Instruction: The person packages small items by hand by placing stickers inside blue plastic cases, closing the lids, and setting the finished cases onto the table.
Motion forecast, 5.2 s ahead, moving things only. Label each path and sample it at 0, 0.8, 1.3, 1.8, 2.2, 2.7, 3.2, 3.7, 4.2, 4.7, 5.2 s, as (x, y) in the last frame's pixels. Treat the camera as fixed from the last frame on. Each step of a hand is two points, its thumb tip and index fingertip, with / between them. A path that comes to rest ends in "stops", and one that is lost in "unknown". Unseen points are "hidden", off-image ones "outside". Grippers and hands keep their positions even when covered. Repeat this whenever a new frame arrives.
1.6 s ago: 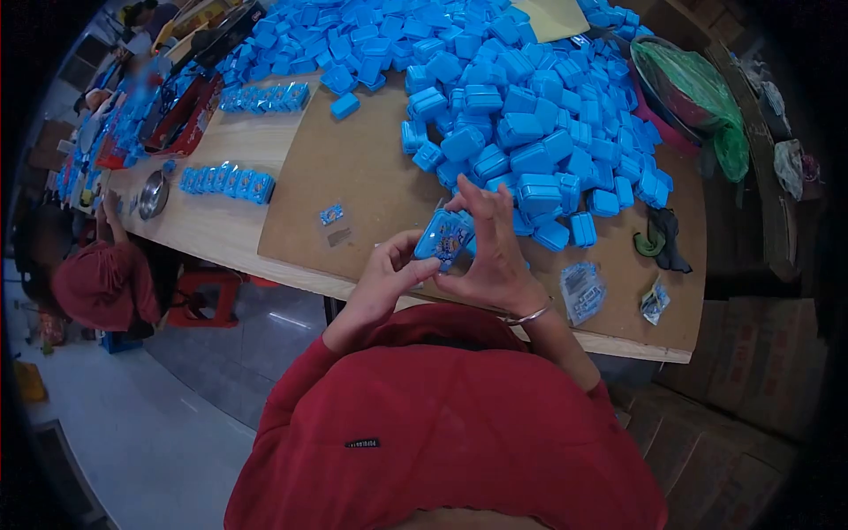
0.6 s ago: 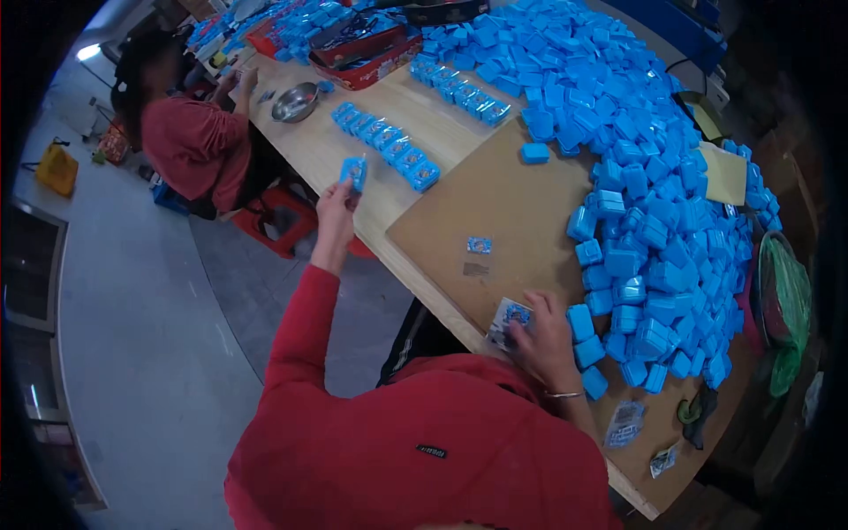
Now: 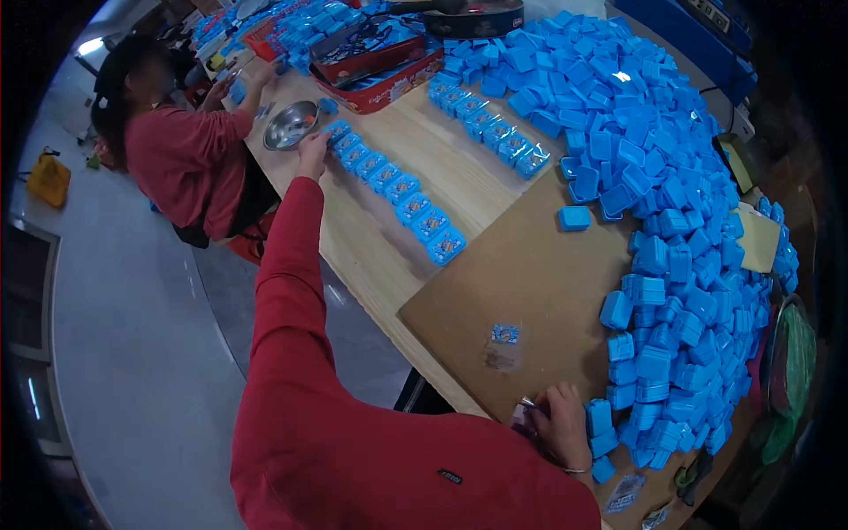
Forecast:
blue plastic case: (616, 310) (616, 310) (616, 310) (573, 320) (591, 344) (564, 334) (568, 344) (573, 371) (580, 389) (593, 392) (602, 398)
clear printed sticker sleeve: hidden (561, 385) (589, 376) (612, 385) (589, 389) (592, 362) (593, 368) (606, 385) (607, 391) (598, 390) (602, 397)
left hand: (330, 130)/(328, 133) (539, 391)/(539, 384) (576, 364)/(574, 357) (585, 329)/(576, 308) (584, 386)/(575, 386) (566, 339)/(563, 303) (566, 343)/(567, 322) (569, 372)/(570, 347) (571, 403)/(574, 368) (599, 401)/(598, 355) (598, 412)/(600, 373)
right hand: (538, 414)/(545, 404) (563, 394)/(567, 392) (606, 396)/(605, 395) (616, 399)/(615, 398) (605, 398)/(605, 391) (593, 381)/(599, 378) (586, 394)/(591, 386) (595, 404)/(603, 382) (609, 400)/(604, 392) (569, 407)/(651, 381) (580, 416)/(663, 391)

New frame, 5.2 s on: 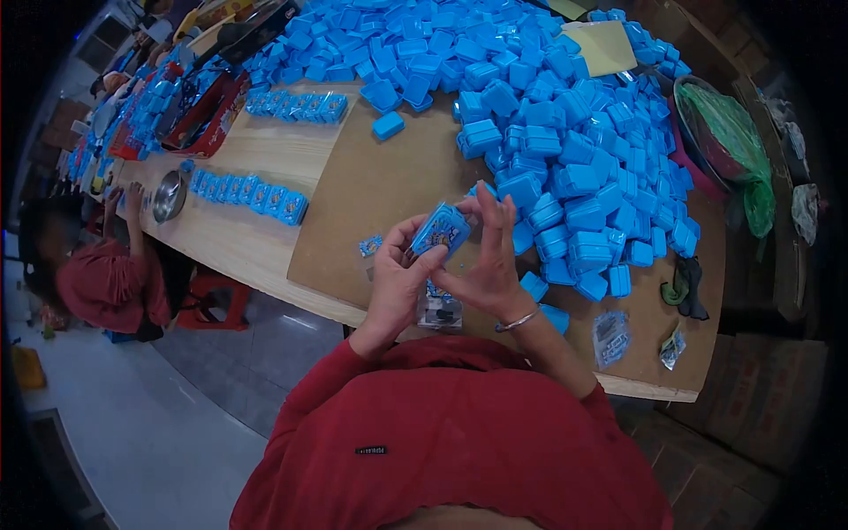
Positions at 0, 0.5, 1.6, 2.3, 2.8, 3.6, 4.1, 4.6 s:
blue plastic case: (439, 235) (371, 202) (372, 194) stops
blue plastic case: (478, 138) (478, 138) (483, 133) (421, 228) (419, 232) (422, 251) (427, 254) (445, 233)
clear printed sticker sleeve: (443, 235) (373, 202) (369, 194) stops
clear printed sticker sleeve: (371, 250) (371, 250) (513, 200) (445, 245) (447, 258) (458, 246) (462, 244) (462, 218)
left hand: (441, 248)/(429, 217) (375, 208)/(367, 202) (484, 141)/(473, 127) (420, 247)/(428, 235) (414, 241)/(407, 226) (413, 257)/(405, 242) (421, 268)/(410, 244) (437, 249)/(421, 219)
right hand: (433, 263)/(480, 187) (429, 267)/(436, 253) (522, 216)/(529, 218) (460, 259)/(473, 254) (457, 270)/(458, 263) (468, 249)/(462, 240) (464, 255)/(458, 247) (447, 262)/(479, 190)

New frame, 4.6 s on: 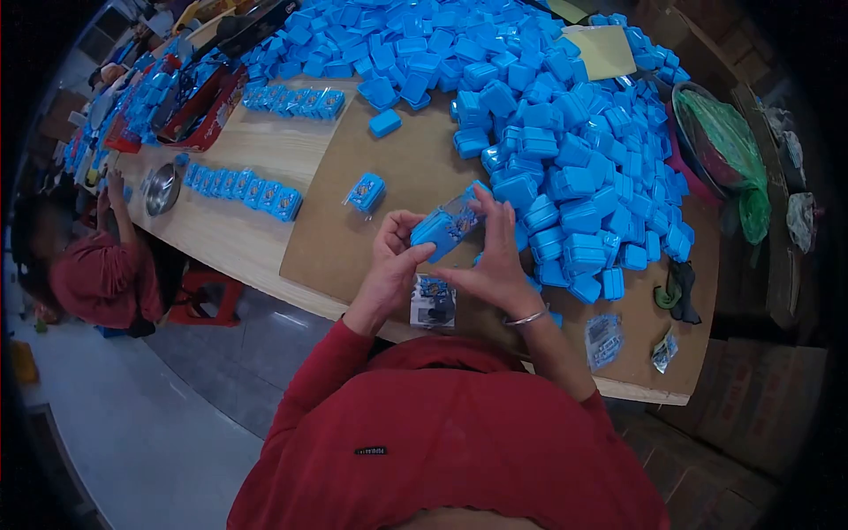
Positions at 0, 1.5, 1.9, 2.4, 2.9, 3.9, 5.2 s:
blue plastic case: (367, 192) (365, 187) (332, 146) (249, 84) hidden hidden hidden
blue plastic case: (440, 232) (375, 205) (338, 151) (254, 85) hidden hidden hidden
clear printed sticker sleeve: (458, 217) (376, 203) (338, 150) (254, 84) hidden hidden hidden
stack of clear printed sleeves: (433, 301) (433, 301) (433, 301) (433, 301) (425, 310) (424, 250) (429, 248)
left hand: (432, 248)/(416, 218) (380, 220)/(357, 173) (343, 165)/(323, 133) (259, 92)/(240, 74) (264, 76)/(231, 61) (365, 240)/(363, 247) (401, 182)/(405, 161)
right hand: (441, 262)/(476, 190) (381, 229)/(396, 168) (413, 255)/(415, 201) (408, 240)/(403, 201) (430, 297)/(430, 284) (432, 231)/(443, 205) (488, 231)/(502, 229)

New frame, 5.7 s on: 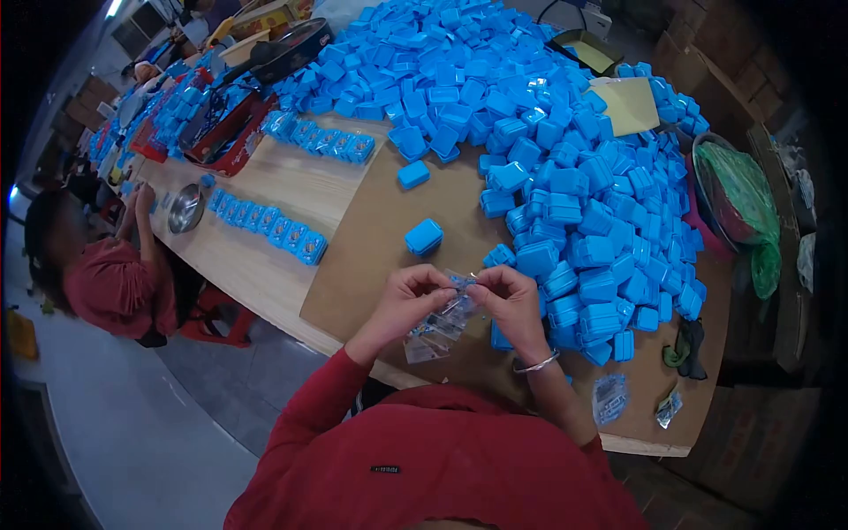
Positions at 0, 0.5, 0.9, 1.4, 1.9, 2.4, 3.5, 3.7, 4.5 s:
blue plastic case: (423, 237) (423, 237) (435, 254) (432, 259) (433, 273) (434, 280) (442, 291) (450, 296) (464, 288)
clear printed sticker sleeve: (458, 288) (462, 278) (476, 240) (475, 255) (479, 266) (476, 272) (471, 275) (470, 282) (469, 289)
left hand: (449, 294)/(451, 287) (434, 264)/(436, 261) (435, 256)/(427, 248) (428, 263)/(419, 245) (430, 287)/(421, 258) (431, 300)/(423, 265) (434, 287)/(443, 253) (446, 299)/(448, 256) (456, 296)/(458, 279)
right hand: (471, 288)/(474, 284) (479, 272)/(477, 267) (478, 259)/(480, 251) (479, 276)/(477, 261) (484, 282)/(481, 273) (483, 292)/(476, 283) (470, 300)/(490, 242) (478, 290)/(492, 244) (459, 318)/(502, 240)

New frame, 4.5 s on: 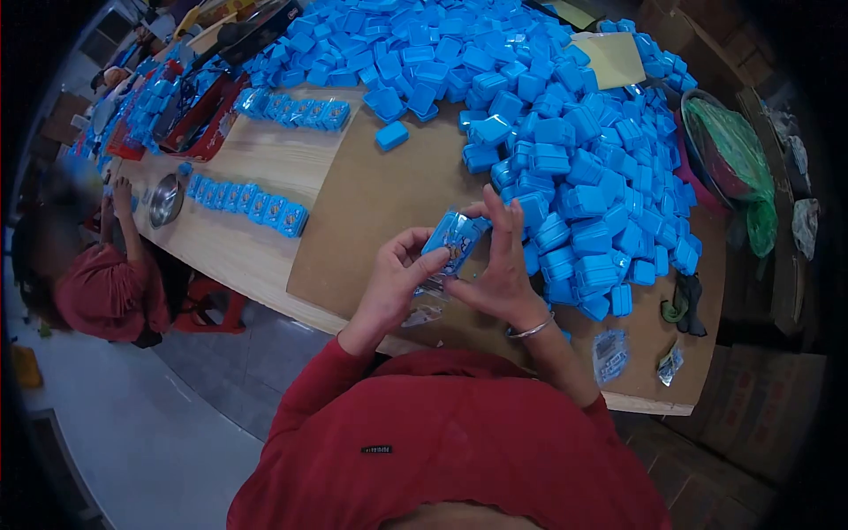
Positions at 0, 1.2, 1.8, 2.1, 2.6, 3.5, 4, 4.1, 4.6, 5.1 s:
blue plastic case: (450, 242) (260, 94) hidden hidden hidden hidden hidden hidden hidden hidden
clear printed sticker sleeve: (456, 244) (263, 94) hidden hidden hidden hidden hidden hidden hidden hidden
clear printed sticker sleeve: hidden hidden hidden hidden (435, 233) (476, 234) (474, 249) (479, 252) (511, 219) (546, 201)
clear printed sticker sleeve: hidden hidden (424, 239) (446, 224) (397, 232) (407, 232) (423, 238) stops
left hand: (442, 252)/(444, 235) (270, 102)/(254, 96) (398, 239)/(402, 216) (432, 241)/(430, 234) (397, 234)/(381, 232) (414, 236)/(399, 212) (464, 258)/(454, 263) (470, 262)/(459, 265) (484, 179)/(479, 152) (443, 210)/(432, 189)
right hand: (448, 276)/(486, 188) (444, 262)/(442, 238) (441, 248)/(444, 234) (456, 235)/(459, 226) (454, 237)/(458, 241) (493, 245)/(492, 249) (491, 255)/(495, 257) (503, 254)/(503, 256) (524, 236)/(523, 235) (542, 210)/(548, 216)

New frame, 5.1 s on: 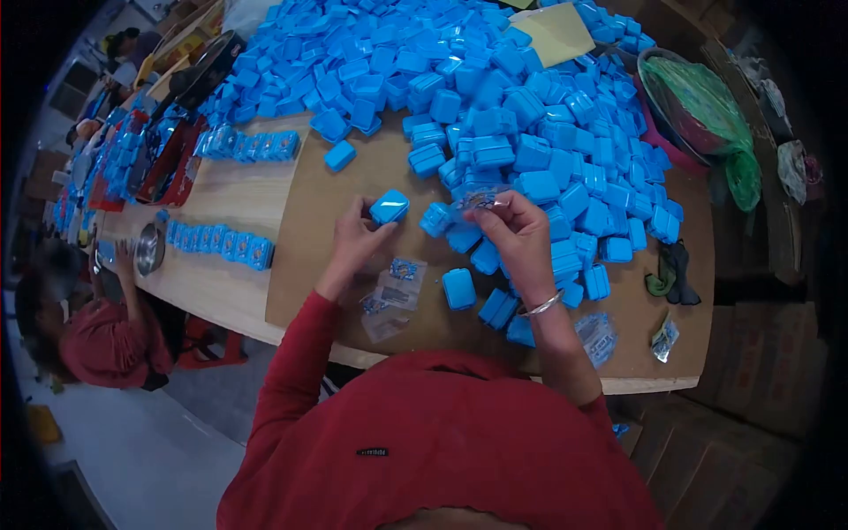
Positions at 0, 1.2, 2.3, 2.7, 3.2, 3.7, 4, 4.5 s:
blue plastic case: (388, 208) (390, 261) (413, 249) (400, 254) (348, 233) (234, 135) hidden hidden
clear printed sticker sleeve: (477, 200) (425, 239) (420, 250) (402, 255) (348, 234) (234, 135) hidden hidden
clear printed sticker sleeve: (358, 259) (358, 259) (358, 259) (358, 259) (358, 259) (358, 259) (346, 252) (376, 211)
left hand: (392, 222)/(379, 204) (397, 270)/(387, 238) (414, 272)/(400, 236) (400, 271)/(389, 235) (358, 249)/(328, 219) (240, 141)/(226, 133) (281, 161)/(268, 133) (371, 215)/(373, 209)
right hand: (474, 210)/(482, 215) (424, 256)/(421, 244) (410, 283)/(446, 200) (398, 286)/(417, 210) (371, 285)/(368, 211) (392, 260)/(386, 227) (361, 236)/(362, 227) (403, 205)/(413, 204)

